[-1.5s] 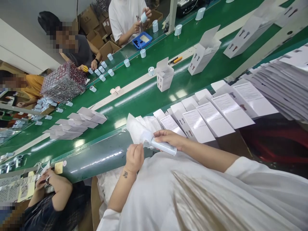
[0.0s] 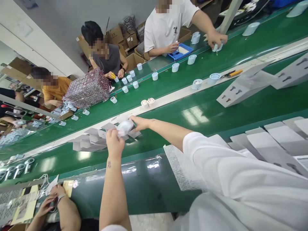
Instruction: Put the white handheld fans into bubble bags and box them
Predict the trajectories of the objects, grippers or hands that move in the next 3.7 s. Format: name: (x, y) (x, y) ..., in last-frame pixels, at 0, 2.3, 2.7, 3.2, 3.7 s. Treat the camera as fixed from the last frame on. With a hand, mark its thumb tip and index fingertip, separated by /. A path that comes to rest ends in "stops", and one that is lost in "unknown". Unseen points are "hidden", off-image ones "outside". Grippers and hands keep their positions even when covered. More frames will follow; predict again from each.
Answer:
open white fan box: (131, 131) (220, 89) (228, 88) stops
left hand: (121, 133)/(122, 131) (269, 101)/(261, 94) unknown
right hand: (135, 132)/(129, 122) (260, 97)/(250, 80) unknown

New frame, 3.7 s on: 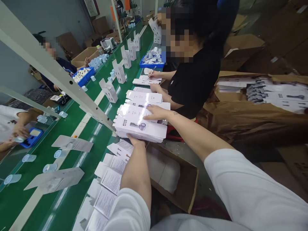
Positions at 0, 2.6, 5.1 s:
stack of flat white cartons: (141, 123) (32, 218) outside
left hand: (130, 132)/(136, 128) outside/(7, 211) outside
right hand: (143, 119)/(145, 111) (46, 207)/(41, 193) (36, 177)/(34, 180)

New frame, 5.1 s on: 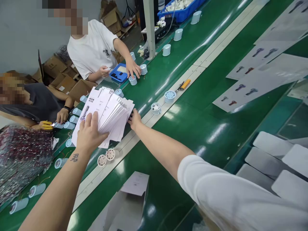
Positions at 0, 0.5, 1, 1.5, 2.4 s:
stack of flat white cartons: (105, 116) (101, 120) (104, 118) (101, 123) (96, 127)
left hand: (107, 132)/(96, 112) (100, 144)/(85, 129) (103, 128)/(92, 110) (100, 124)/(92, 110) (92, 129)/(87, 118)
right hand: (134, 106)/(128, 109) (124, 108)/(116, 111) unknown

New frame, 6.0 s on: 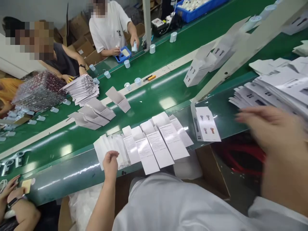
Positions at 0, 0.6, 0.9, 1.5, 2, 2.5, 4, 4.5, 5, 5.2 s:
open white fan box: (118, 100) (118, 100) (118, 100) (123, 98) (115, 102) (87, 118) (83, 162) stops
open white fan box: (103, 110) (103, 110) (103, 110) (103, 110) (107, 107) (76, 127) (73, 170) stops
open white fan box: (93, 116) (93, 116) (93, 116) (93, 116) (100, 111) (64, 144) (62, 174) stops
open white fan box: (82, 121) (82, 121) (82, 121) (85, 118) (91, 116) (50, 147) (53, 177) stops
flat bubble bag: (103, 151) (105, 149) (105, 148) (114, 162) stops
bunch of bubble bags: hidden hidden hidden hidden hidden hidden hidden hidden (99, 218) (98, 210)
left hand: (115, 155)/(117, 153) (112, 165)/(109, 157) (107, 163)/(109, 160) (95, 122)/(96, 119) (100, 115)/(95, 113) (57, 146)/(53, 143) (107, 201)/(101, 198) (104, 216)/(107, 211) (89, 223)/(93, 219) (88, 228)/(87, 224)
right hand: (215, 119)/(212, 117) (109, 154)/(107, 154) (103, 154)/(108, 148) (123, 101)/(121, 101) (111, 104)/(112, 99) (85, 126)/(80, 120) (119, 162)/(118, 155) (96, 196)/(100, 192) (92, 208)/(95, 204) (92, 206)/(96, 201)

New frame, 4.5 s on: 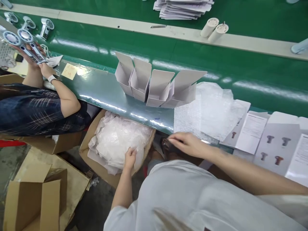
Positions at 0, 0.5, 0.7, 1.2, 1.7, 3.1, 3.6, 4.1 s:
bunch of bubble bags: hidden (166, 160) (164, 153) (134, 146) (140, 154) (146, 158) (154, 160) (137, 156)
left hand: (137, 151)/(139, 150) (153, 156)/(152, 154) (148, 158)/(139, 152) (112, 147)/(111, 150) (128, 166)/(132, 167) (140, 157)/(142, 156) (128, 126)/(127, 125) (119, 164)/(116, 156)
right hand: (170, 139)/(166, 137) (163, 147)/(160, 144) (161, 145)/(159, 142) (137, 138)/(137, 136) (131, 134)/(132, 143) (144, 156)/(145, 156) (150, 148)/(149, 149) unknown

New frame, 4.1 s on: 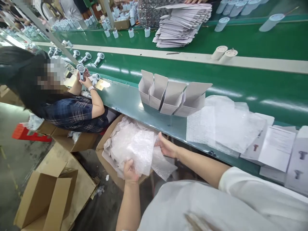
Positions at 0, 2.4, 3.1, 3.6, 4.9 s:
bunch of bubble bags: (150, 156) (159, 160) (177, 166) (199, 189) (218, 123)
left hand: (133, 160)/(131, 153) (131, 157)/(135, 155) (169, 160)/(154, 147) (199, 184)/(182, 150) (198, 126)/(190, 130)

